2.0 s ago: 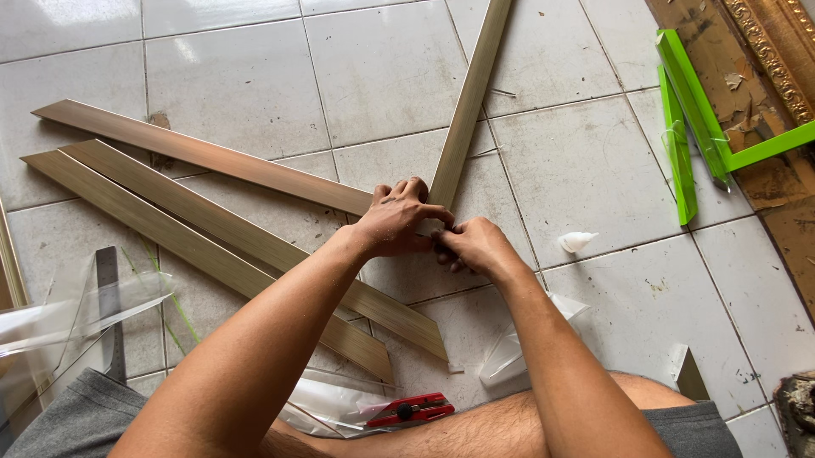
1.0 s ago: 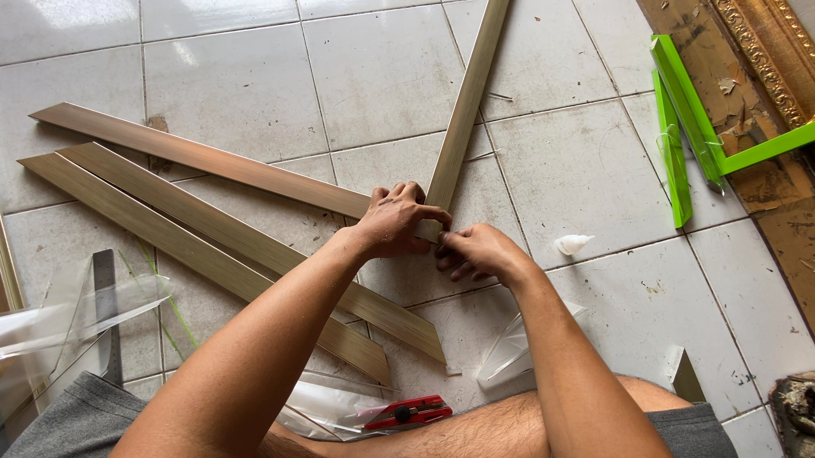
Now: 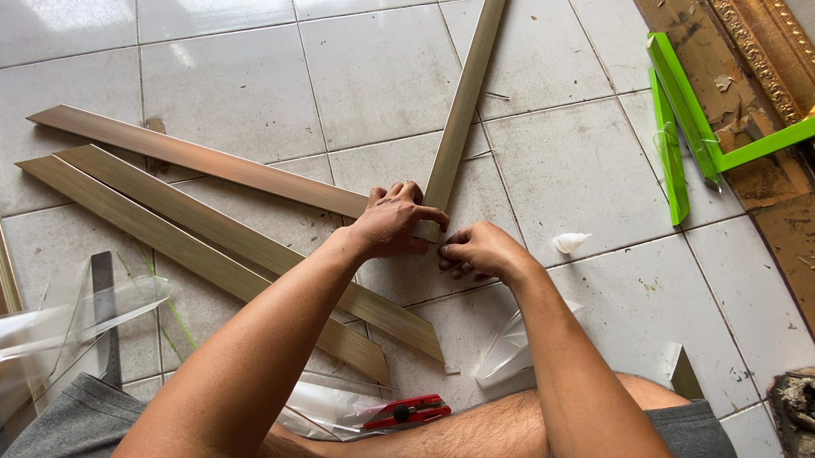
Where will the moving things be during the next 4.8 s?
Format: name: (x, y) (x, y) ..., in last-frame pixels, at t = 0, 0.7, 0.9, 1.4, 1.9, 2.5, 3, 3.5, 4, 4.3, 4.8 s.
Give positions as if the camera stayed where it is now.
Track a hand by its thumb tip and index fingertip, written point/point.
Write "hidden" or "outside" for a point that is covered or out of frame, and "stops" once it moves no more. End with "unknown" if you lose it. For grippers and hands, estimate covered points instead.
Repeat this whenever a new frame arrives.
small white glue bottle: (568, 242) (568, 242) (568, 242) (568, 242) (564, 242) (457, 255) (455, 264) stops
right hand: (440, 251)/(442, 252) (444, 240)/(440, 251) (445, 240)/(436, 250) (620, 193)/(604, 182) (554, 249)/(567, 232) (456, 274)/(465, 257) (457, 279)/(468, 273) (451, 277)/(464, 269) stops

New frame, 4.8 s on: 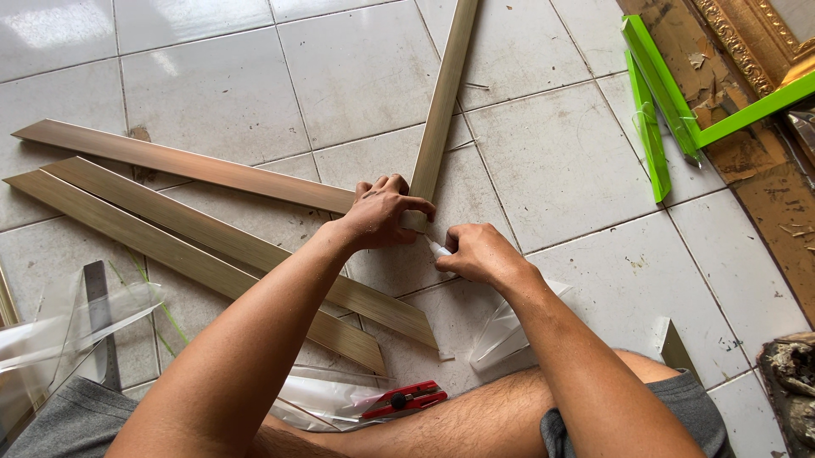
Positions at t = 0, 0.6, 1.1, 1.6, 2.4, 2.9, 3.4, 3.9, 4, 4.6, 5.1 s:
small white glue bottle: (439, 251) (439, 251) (438, 250) (500, 192) stops
left hand: (412, 238)/(429, 217) (412, 239)/(429, 218) (413, 238)/(429, 218) (412, 238)/(428, 220) (414, 237)/(432, 220) (412, 237)/(428, 218) (416, 238)/(432, 217) (423, 239)/(429, 217) (422, 238)/(430, 216) (391, 238)/(383, 198) (395, 237)/(391, 189)
right hand: (436, 265)/(454, 259) (438, 264)/(453, 259) (437, 264)/(455, 260) (490, 201)/(504, 190) (426, 247)/(435, 240) (423, 234)/(430, 228) (452, 218)/(443, 218) (451, 216)/(443, 218) (451, 214)/(442, 216) (456, 191)/(447, 228) (444, 173)/(427, 187)

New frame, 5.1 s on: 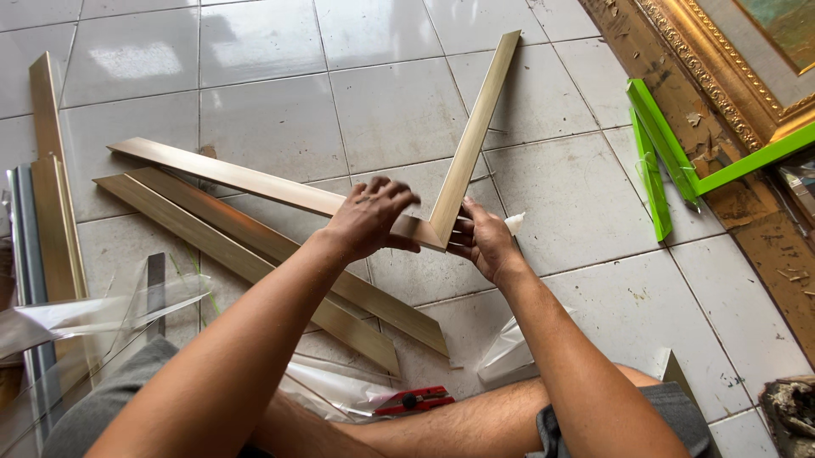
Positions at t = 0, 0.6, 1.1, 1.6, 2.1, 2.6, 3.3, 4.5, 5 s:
L-shaped gold frame moulding: (434, 235) (429, 238) (429, 212) (411, 204) (441, 217) (456, 221) (410, 220) (411, 223) (411, 226)
left hand: (418, 249)/(417, 207) (370, 217)/(340, 218) (372, 159)/(342, 134) (365, 149)/(325, 101) (340, 148)/(357, 117) (345, 168)/(369, 167) (408, 221)/(336, 111) (419, 242)/(414, 167) (420, 244)/(415, 179)
right hand: (465, 197)/(448, 209) (444, 204)/(441, 206) (464, 183)/(467, 163) (449, 198)/(459, 174) (484, 193)/(482, 179) (481, 194)/(483, 192) (437, 217)/(447, 193) (423, 232)/(415, 211) (427, 239)/(419, 225)

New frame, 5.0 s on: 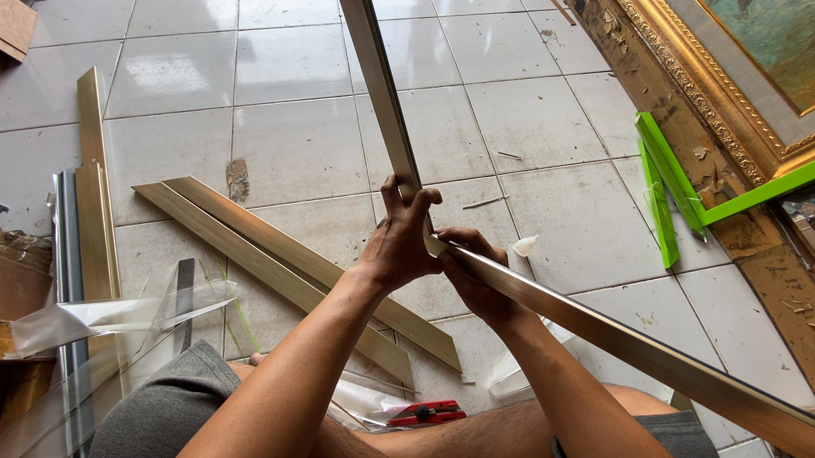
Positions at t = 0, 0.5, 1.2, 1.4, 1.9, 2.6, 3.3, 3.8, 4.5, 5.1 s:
small white glue bottle: (523, 247) (523, 247) (495, 213) (479, 225) (471, 242) (470, 242) (469, 242) (494, 226) (496, 242) hidden
left hand: (441, 261)/(440, 201) (435, 261)/(422, 213) (443, 264)/(423, 221) (443, 266)/(429, 224) (444, 269)/(433, 227) (444, 269)/(434, 228) (444, 268)/(434, 228) (442, 267)/(431, 226) (441, 262)/(423, 218) (430, 198)/(375, 157)
right hand: (449, 257)/(443, 244) (453, 281)/(450, 208) (481, 220)/(479, 207) (468, 237)/(465, 224) (460, 256)/(453, 244) (460, 256)/(453, 245) (458, 251)/(452, 246) (482, 231)/(481, 219) (512, 235)/(505, 207) (478, 224)/(479, 216)

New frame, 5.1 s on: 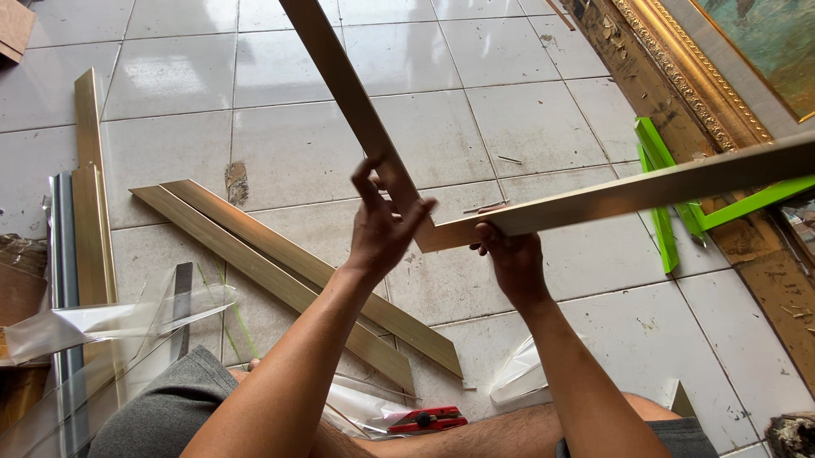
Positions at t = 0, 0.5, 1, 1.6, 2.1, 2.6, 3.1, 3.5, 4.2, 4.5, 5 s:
L-shaped gold frame moulding: (429, 238) (449, 252) (452, 246) (453, 246) (452, 249) (451, 252) (473, 271) (495, 269) stops
left hand: (433, 202)/(378, 160) (419, 196)/(390, 188) (421, 190)/(390, 185) (417, 192)/(388, 193) (420, 193)/(390, 187) (400, 181)/(390, 188) (370, 181)/(378, 191) (394, 184)/(395, 189) (435, 219)/(415, 212) (406, 197)/(407, 203) (377, 185)/(405, 195)
right hand: (480, 228)/(482, 220) (500, 206)/(494, 213) (501, 201)/(496, 212) (497, 203)/(494, 214) (497, 205)/(493, 212) (501, 206)/(495, 210) (512, 212)/(506, 212) (530, 205)/(526, 205) stops

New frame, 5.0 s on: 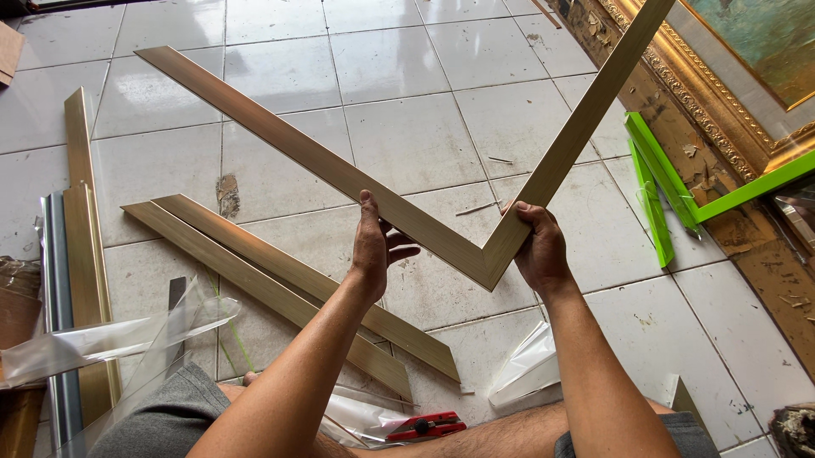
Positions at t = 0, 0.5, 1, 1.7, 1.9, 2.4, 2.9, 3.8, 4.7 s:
L-shaped gold frame moulding: (488, 268) (477, 265) (461, 265) (456, 263) (457, 261) (453, 262) (450, 253) (463, 236) (418, 231)
left hand: (364, 194)/(394, 202) (354, 192)/(386, 198) (343, 193)/(384, 196) (340, 192)/(383, 196) (340, 193)/(382, 198) (338, 193)/(381, 198) (367, 187)/(389, 191) (480, 244)/(470, 205) (358, 196)/(339, 196)
right hand: (520, 207)/(510, 210) (508, 206)/(497, 210) (497, 208)/(488, 213) (496, 209)/(490, 213) (495, 210)/(491, 217) (493, 209)/(488, 216) (494, 208)/(492, 213) (480, 206)/(495, 217) (481, 242)/(486, 230)

